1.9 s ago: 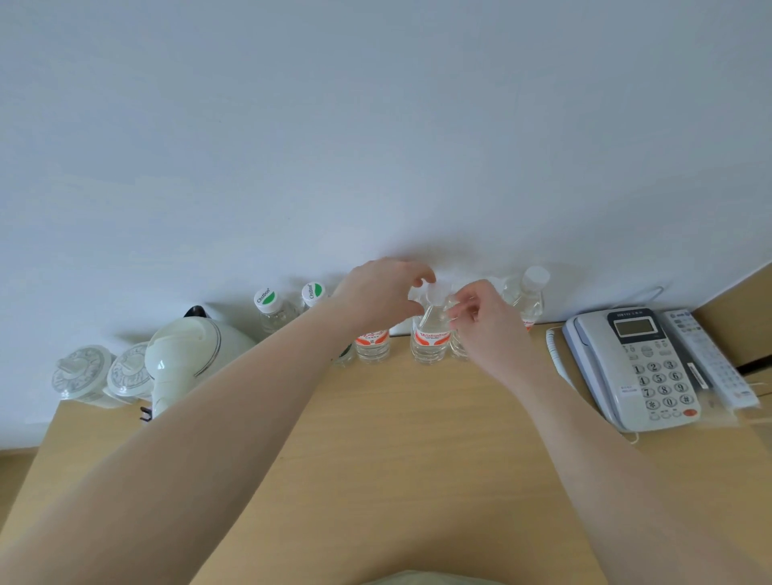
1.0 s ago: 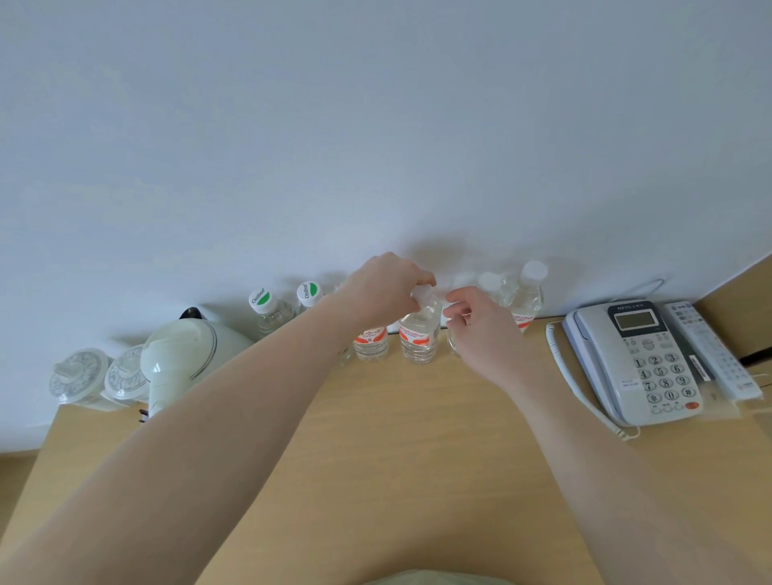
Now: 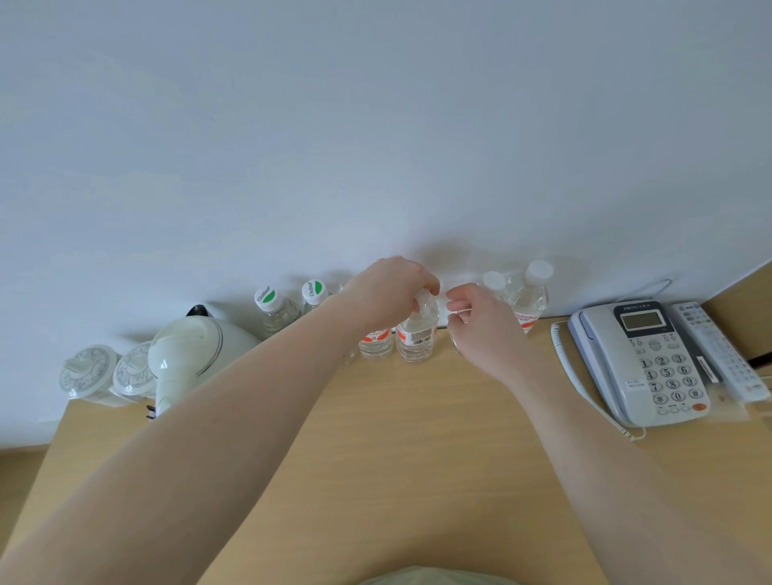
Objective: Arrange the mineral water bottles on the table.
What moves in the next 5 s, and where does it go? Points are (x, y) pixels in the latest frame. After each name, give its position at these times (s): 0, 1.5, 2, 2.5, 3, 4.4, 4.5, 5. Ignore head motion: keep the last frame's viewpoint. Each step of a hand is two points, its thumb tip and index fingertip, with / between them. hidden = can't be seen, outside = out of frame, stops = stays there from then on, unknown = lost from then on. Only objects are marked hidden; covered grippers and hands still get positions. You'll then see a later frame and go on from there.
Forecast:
red-label water bottle: (486, 297) (486, 297) (486, 297) (486, 297) (504, 322) (484, 323) (484, 323) (475, 323)
left hand: (407, 298)/(431, 289) (428, 296)/(423, 272) (410, 292)/(426, 276) (417, 288)/(429, 275) (499, 290)/(495, 259) (482, 294)/(492, 270) (482, 291)/(494, 268) (466, 286)/(486, 271)
right hand: (459, 315)/(448, 295) (463, 315)/(453, 296) (467, 320)/(455, 303) (489, 326)/(476, 313) (526, 323)/(508, 311) (521, 326)/(506, 312) (529, 324)/(515, 311) (506, 333)/(489, 319)

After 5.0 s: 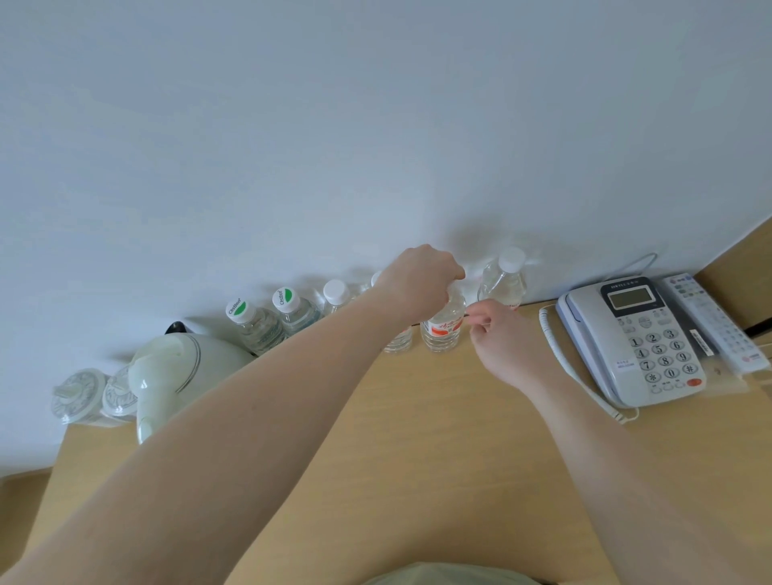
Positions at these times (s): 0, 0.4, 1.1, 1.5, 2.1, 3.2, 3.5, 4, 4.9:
red-label water bottle: (501, 287) (501, 287) (501, 287) (501, 302) (495, 301) (483, 305) (483, 306) (483, 304) (480, 292)
left hand: (439, 280)/(459, 263) (428, 278)/(455, 269) (461, 286)/(475, 253) (521, 271)/(523, 250) (491, 263)/(517, 262) (481, 271)/(503, 254) (500, 270)/(496, 252) (481, 267)/(503, 256) (338, 295)/(350, 276)
right hand: (483, 324)/(467, 311) (485, 321)/(471, 305) (499, 325)/(482, 312) (531, 326)/(508, 312) (534, 319)/(515, 308) (514, 307)/(510, 295) (523, 305)/(520, 289) (518, 310)/(518, 291) (417, 328)/(413, 315)

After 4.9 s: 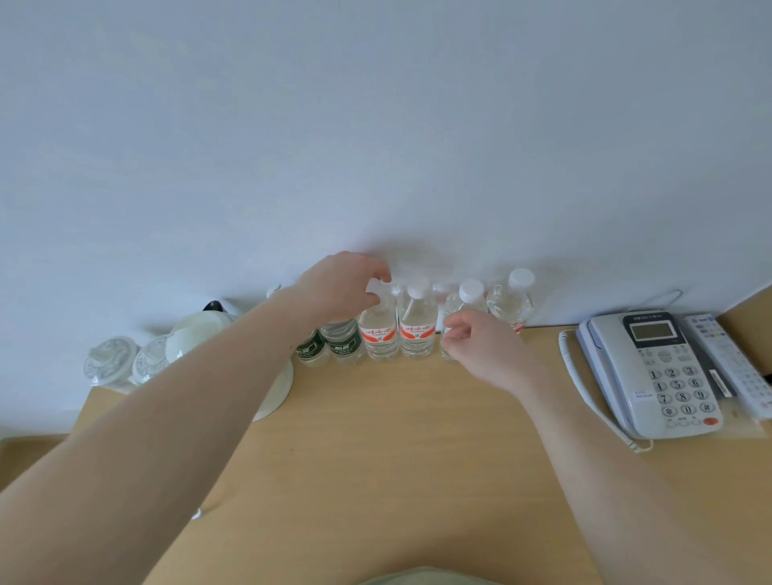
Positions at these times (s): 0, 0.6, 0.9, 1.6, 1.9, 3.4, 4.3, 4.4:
green-label water bottle: (343, 335) (330, 329) (331, 330) (333, 303) stops
red-label water bottle: (379, 326) (379, 326) (379, 326) (369, 328) (370, 327) (395, 292) stops
left hand: (375, 292)/(387, 276) (324, 294)/(338, 278) (329, 291)/(338, 278) (378, 298)/(389, 282) (377, 297)/(389, 290) (413, 282)/(426, 281) (471, 298)/(485, 284) (470, 296)/(483, 282)
right hand: (447, 333)/(443, 320) (386, 328)/(381, 311) (402, 330)/(398, 318) (420, 323)/(413, 306) (428, 325)/(423, 308) (478, 332)/(471, 316) (486, 330)/(484, 317) (487, 329)/(488, 314)

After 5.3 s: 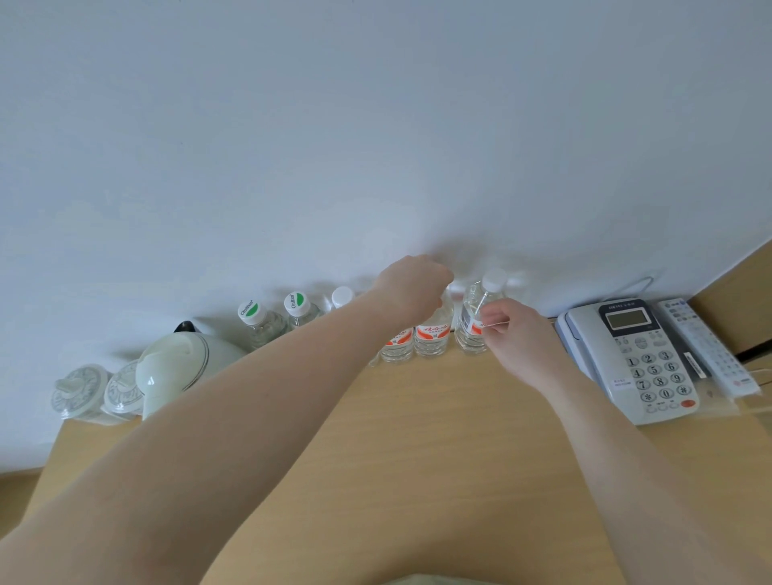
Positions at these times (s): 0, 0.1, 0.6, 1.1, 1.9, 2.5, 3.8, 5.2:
green-label water bottle: (268, 328) (268, 328) (268, 328) (268, 328) (268, 328) (268, 328) (268, 328) (262, 350)
green-label water bottle: (306, 315) (306, 315) (306, 315) (306, 315) (306, 315) (306, 315) (315, 344) (308, 337)
red-label water bottle: (346, 304) (346, 304) (346, 304) (346, 304) (346, 304) (346, 304) (346, 304) (330, 339)
red-label water bottle: (396, 339) (396, 339) (396, 339) (396, 339) (397, 328) (394, 327) (383, 328) (381, 307)
left hand: (434, 293)/(436, 283) (436, 290)/(437, 280) (493, 289)/(502, 266) (478, 279)/(489, 275) (394, 307)/(400, 275) (384, 301)/(389, 278) (312, 312)/(322, 284) (253, 321)/(268, 304)
right hand: (491, 327)/(479, 314) (499, 329)/(481, 315) (513, 327)/(495, 314) (521, 320)/(510, 306) (470, 306)/(470, 264) (468, 306)/(467, 274) (390, 327)/(379, 283) (357, 321)/(335, 299)

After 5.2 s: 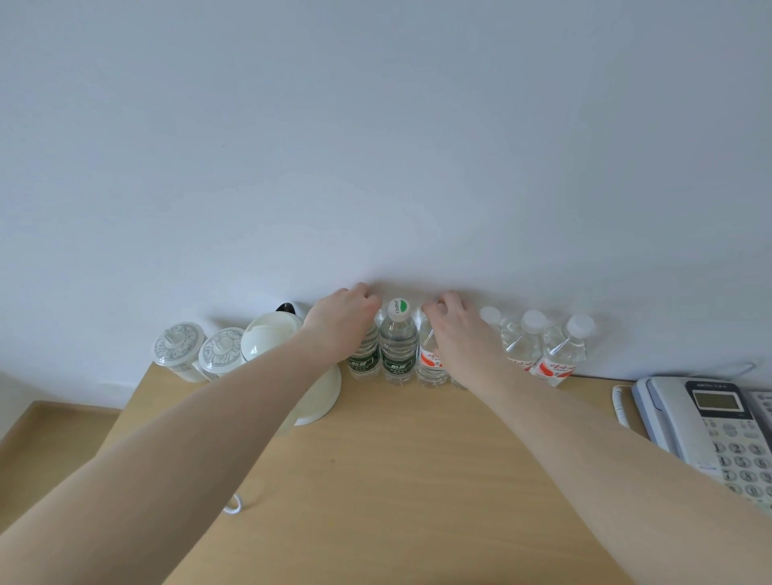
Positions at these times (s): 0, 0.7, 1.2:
red-label water bottle: (433, 350) (425, 367) (425, 367)
right hand: (449, 339)/(432, 313) (398, 347)/(401, 300) (401, 346)/(400, 305)

